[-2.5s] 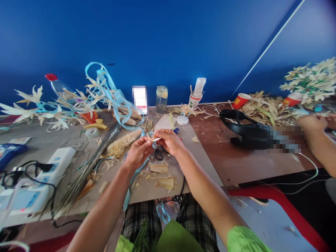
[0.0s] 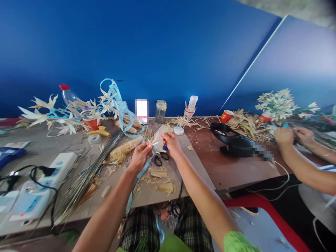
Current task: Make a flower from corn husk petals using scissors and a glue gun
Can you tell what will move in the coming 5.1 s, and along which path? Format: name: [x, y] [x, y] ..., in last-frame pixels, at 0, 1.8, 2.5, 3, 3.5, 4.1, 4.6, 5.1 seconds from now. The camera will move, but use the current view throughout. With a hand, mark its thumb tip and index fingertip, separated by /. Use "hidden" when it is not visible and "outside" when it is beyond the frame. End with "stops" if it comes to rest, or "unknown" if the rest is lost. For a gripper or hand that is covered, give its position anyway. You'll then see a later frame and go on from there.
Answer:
blue glue gun: [165, 147] hidden [177, 135] [182, 140] [182, 145] [183, 146] [180, 148] [179, 148]
pale yellow-green corn husk strip: hidden hidden [159, 143] hidden hidden [161, 151] stops

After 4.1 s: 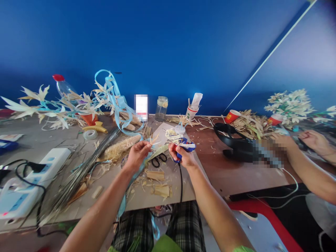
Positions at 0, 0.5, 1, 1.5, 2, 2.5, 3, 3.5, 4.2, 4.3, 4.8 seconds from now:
right hand: [177, 148]/[172, 150] [170, 151]/[170, 155] [169, 154]/[172, 158] [169, 153]/[173, 159] [171, 149]/[174, 155] [177, 149]/[177, 157] [171, 153]/[174, 159] stops

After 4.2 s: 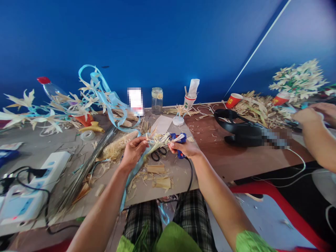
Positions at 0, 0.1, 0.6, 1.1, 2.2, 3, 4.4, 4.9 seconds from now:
blue glue gun: [178, 140] [178, 140] [178, 141] [179, 140] [180, 139] [180, 139] [165, 140] [162, 142]
right hand: [170, 144]/[173, 150] [170, 144]/[173, 150] [168, 145]/[173, 151] [170, 143]/[173, 149] [170, 142]/[173, 149] [170, 141]/[172, 145] [168, 136]/[168, 135] [153, 136]/[157, 140]

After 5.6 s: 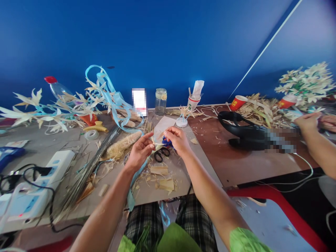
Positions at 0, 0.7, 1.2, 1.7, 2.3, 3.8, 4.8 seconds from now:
small corn husk flower on a stem with blue tape: [155, 143] [155, 143] [156, 143] [155, 143] [155, 141] [156, 144] [147, 137]
left hand: [154, 145]/[154, 134] [155, 145]/[155, 144] [155, 146]/[155, 145] [155, 144]/[154, 147] [158, 146]/[154, 146] [154, 146]/[154, 150] [146, 141]/[146, 143]
right hand: [164, 132]/[165, 136] [160, 136]/[162, 139] [161, 136]/[162, 139] [160, 136]/[162, 141] [160, 136]/[161, 140] [163, 134]/[163, 142] [160, 158]/[158, 162]

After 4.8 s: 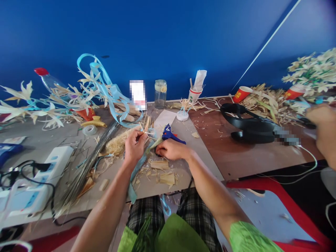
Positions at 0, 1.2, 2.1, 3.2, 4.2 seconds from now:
small corn husk flower on a stem with blue tape: [146, 131] [148, 130] [146, 133] [148, 135] [152, 137]
black-handled scissors: [158, 151] [160, 147] [160, 147] [156, 146] [169, 137]
pale yellow-green corn husk strip: [156, 143] [156, 143] [160, 107] [155, 120] [155, 120]
right hand: [160, 153]/[158, 157] [177, 136]/[177, 130] [164, 116]/[164, 113] [158, 149]/[158, 143] [167, 142]/[167, 138]

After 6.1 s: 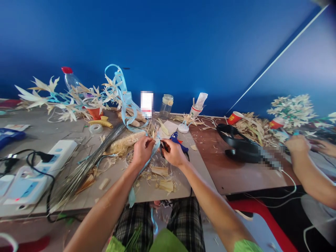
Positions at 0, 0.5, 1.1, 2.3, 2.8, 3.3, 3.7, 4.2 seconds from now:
black-handled scissors: [162, 145] [162, 146] [162, 147] [162, 147] [162, 147] [162, 146] [166, 143] [172, 143]
right hand: [160, 149]/[159, 143] [160, 149]/[158, 142] [158, 149]/[157, 142] [158, 152]/[158, 144] [159, 151]/[157, 143] [159, 151]/[157, 144] [162, 146]/[162, 141] [167, 144]/[164, 141]

